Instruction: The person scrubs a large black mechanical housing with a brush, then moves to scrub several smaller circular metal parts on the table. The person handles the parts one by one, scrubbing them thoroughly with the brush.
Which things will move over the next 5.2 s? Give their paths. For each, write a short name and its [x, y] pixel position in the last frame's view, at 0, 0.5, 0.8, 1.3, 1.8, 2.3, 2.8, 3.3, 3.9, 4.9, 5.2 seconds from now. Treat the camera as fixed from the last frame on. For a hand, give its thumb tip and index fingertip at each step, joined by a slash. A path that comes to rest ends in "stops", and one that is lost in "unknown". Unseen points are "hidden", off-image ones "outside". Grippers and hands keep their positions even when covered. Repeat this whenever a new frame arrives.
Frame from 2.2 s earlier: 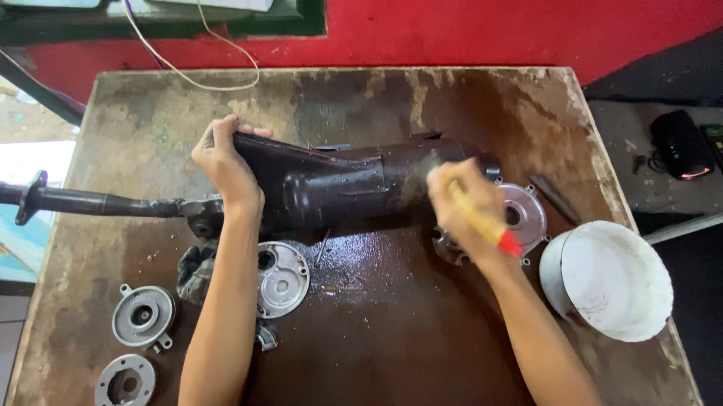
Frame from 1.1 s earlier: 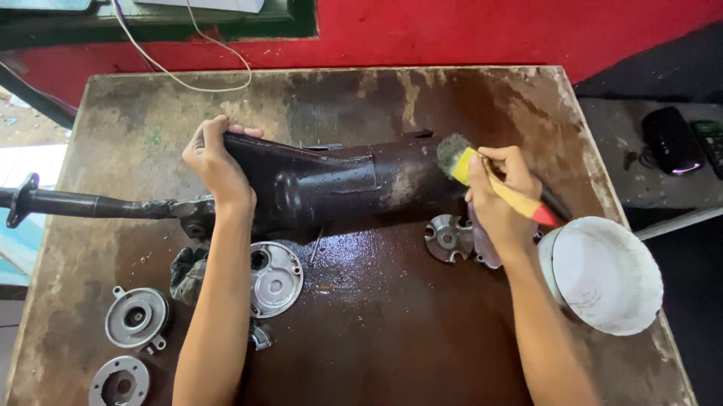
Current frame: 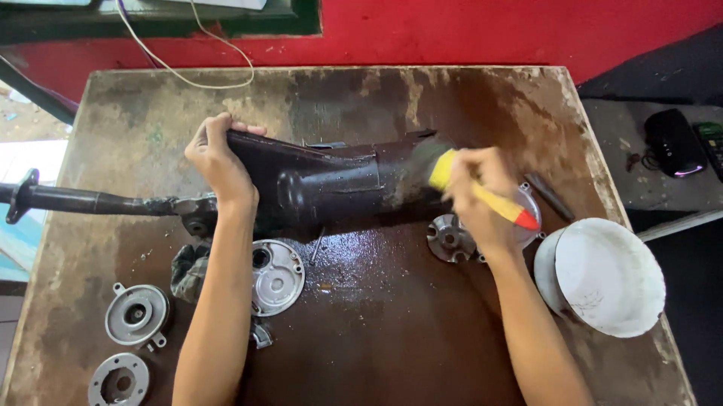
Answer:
yellow brush with red tip: [474, 187] [452, 223] [459, 224] [455, 216] [469, 184] [429, 197] [425, 212] [483, 190] [482, 193] [421, 212] [435, 201]
right hand: [456, 162]/[459, 162] [427, 197]/[435, 186] [435, 198]/[446, 185] [434, 193]/[443, 182] [449, 153]/[457, 148] [403, 175]/[405, 165] [404, 187]/[413, 173] [470, 159]/[476, 151] [466, 166]/[476, 154] [404, 183]/[408, 164] [406, 183]/[406, 167]

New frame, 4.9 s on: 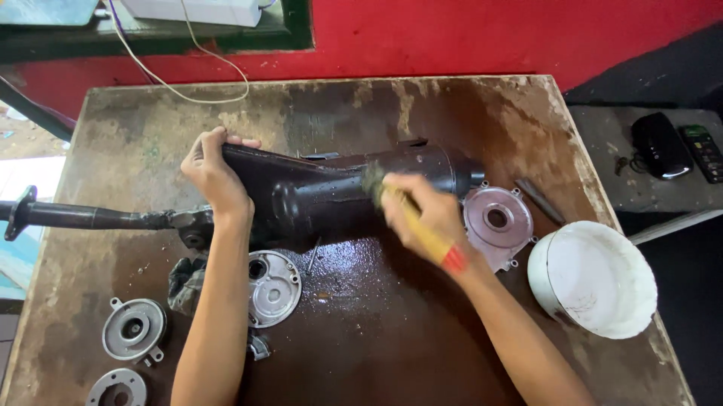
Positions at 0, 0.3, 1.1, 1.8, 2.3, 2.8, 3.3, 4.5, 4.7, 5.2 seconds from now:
yellow brush with red tip: [413, 220] [427, 209] [465, 231] [466, 215] [421, 233] [376, 229] [321, 232] [437, 208] [456, 198] [476, 206]
right hand: [396, 191]/[399, 173] [399, 192]/[398, 177] [443, 212]/[445, 196] [442, 192]/[440, 178] [393, 218]/[389, 200] [347, 220]/[343, 195] [289, 222]/[286, 197] [412, 189]/[406, 176] [438, 174]/[436, 161] [457, 181]/[458, 164]

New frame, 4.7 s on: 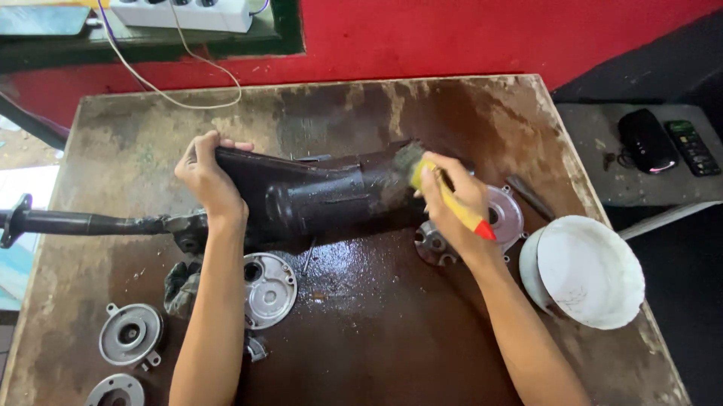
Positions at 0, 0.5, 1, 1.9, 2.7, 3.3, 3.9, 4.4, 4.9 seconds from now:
yellow brush with red tip: [444, 194] [464, 201] [502, 252] [491, 213] [494, 204] [494, 214] [459, 208] [436, 173] [441, 176]
left hand: [209, 135]/[223, 142] [207, 134]/[222, 141] [191, 137]/[203, 141] [195, 134]/[206, 142] [201, 132]/[213, 143] stops
right hand: [426, 171]/[424, 158] [445, 177]/[446, 161] [474, 232]/[469, 221] [477, 184]/[477, 176] [481, 175]/[478, 167] [470, 194]/[469, 188] [428, 189]/[425, 174] [410, 161]/[402, 150] [412, 163]/[402, 156]

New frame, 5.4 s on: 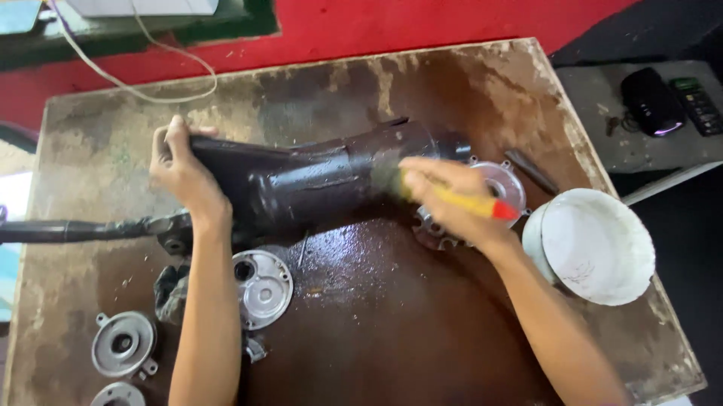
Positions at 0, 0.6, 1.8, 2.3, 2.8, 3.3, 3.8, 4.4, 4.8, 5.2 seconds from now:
black exhaust muffler with pipe: [289, 184] [292, 175] [284, 160] [290, 159] [290, 159] [290, 159] [290, 159] [290, 159] [274, 144] [274, 111]
yellow brush with red tip: [446, 195] [418, 177] [350, 204] [290, 275] [404, 249] [647, 268] [637, 270] [548, 214] [337, 136] [333, 118]
round silver cover plate with off-centre hole: [260, 289] [260, 289] [260, 289] [254, 299] [302, 268] [357, 222] [353, 205] [327, 218] [310, 189] [279, 157]
left hand: [173, 120]/[193, 130] [203, 115]/[171, 109] [236, 137]/[210, 116] [245, 293]/[213, 270] [290, 250]/[265, 244] [352, 200]/[342, 163] [351, 185]/[337, 146] [313, 209]/[317, 189] [283, 174]/[273, 163] [250, 138]/[245, 130]
right hand: [412, 180]/[408, 165] [392, 154]/[388, 138] [324, 183]/[319, 170] [251, 270]/[243, 260] [369, 230]/[362, 218] [611, 231]/[607, 223] [604, 250]/[599, 246] [520, 196]/[506, 191] [304, 123]/[313, 108] [305, 100]/[317, 88]

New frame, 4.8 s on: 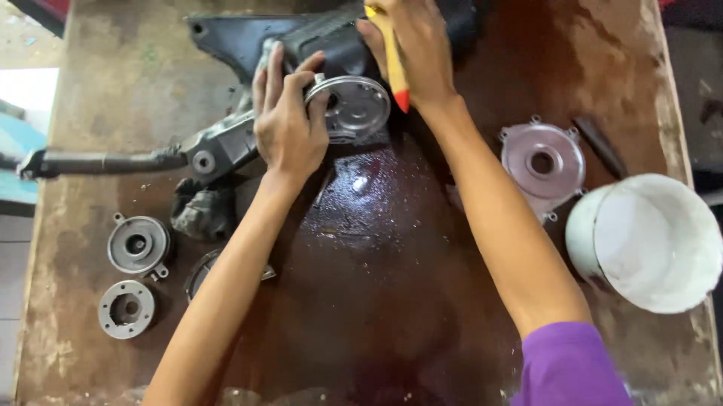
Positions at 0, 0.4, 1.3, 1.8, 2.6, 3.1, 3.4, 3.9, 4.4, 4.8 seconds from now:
black exhaust muffler with pipe: [316, 47] [323, 5] [309, 26] stops
yellow brush with red tip: [390, 47] [390, 23] outside [397, 176] [410, 171] [431, 164] [445, 150] [432, 153] [440, 156] [421, 174]
round silver cover plate with off-centre hole: [348, 109] [319, 65] [431, 128] [373, 132] [360, 137] stops
left hand: [321, 85]/[312, 70] [292, 37]/[287, 26] [365, 106]/[394, 93] [334, 116]/[369, 111] [327, 113]/[365, 113] [323, 115]/[357, 112] [326, 117]/[353, 110] [321, 113]/[360, 109] [325, 114]/[362, 112] [323, 111]/[356, 109]
right hand: [355, 24]/[369, 5] outside [680, 232]/[675, 226] [366, 155]/[379, 128] [377, 141]/[381, 131] [394, 142]/[393, 139] [399, 136]/[397, 132] [388, 142]/[391, 135] [392, 140]/[395, 134] [388, 149]/[391, 144]

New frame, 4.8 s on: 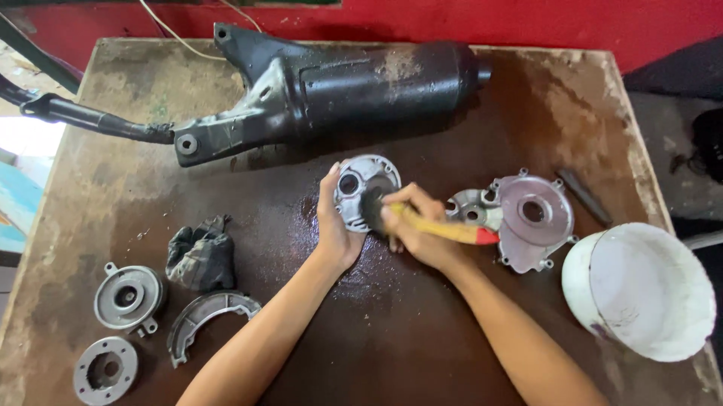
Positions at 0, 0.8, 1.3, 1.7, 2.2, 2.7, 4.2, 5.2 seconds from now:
yellow brush with red tip: [427, 223] [432, 221] [431, 219] [443, 207] [444, 206] [446, 206] stops
left hand: [334, 166]/[364, 164] [338, 168]/[369, 165] [338, 165]/[371, 165] [341, 166]/[369, 167] [341, 166]/[374, 168] [348, 167]/[380, 171] [335, 166]/[360, 163] [335, 169]/[364, 164]
right hand: [395, 200]/[397, 196] [395, 199]/[396, 198] [395, 198]/[396, 194] [402, 192]/[401, 187] [403, 192]/[402, 187] [402, 191]/[401, 183] [403, 185]/[402, 183] [401, 190]/[400, 187]

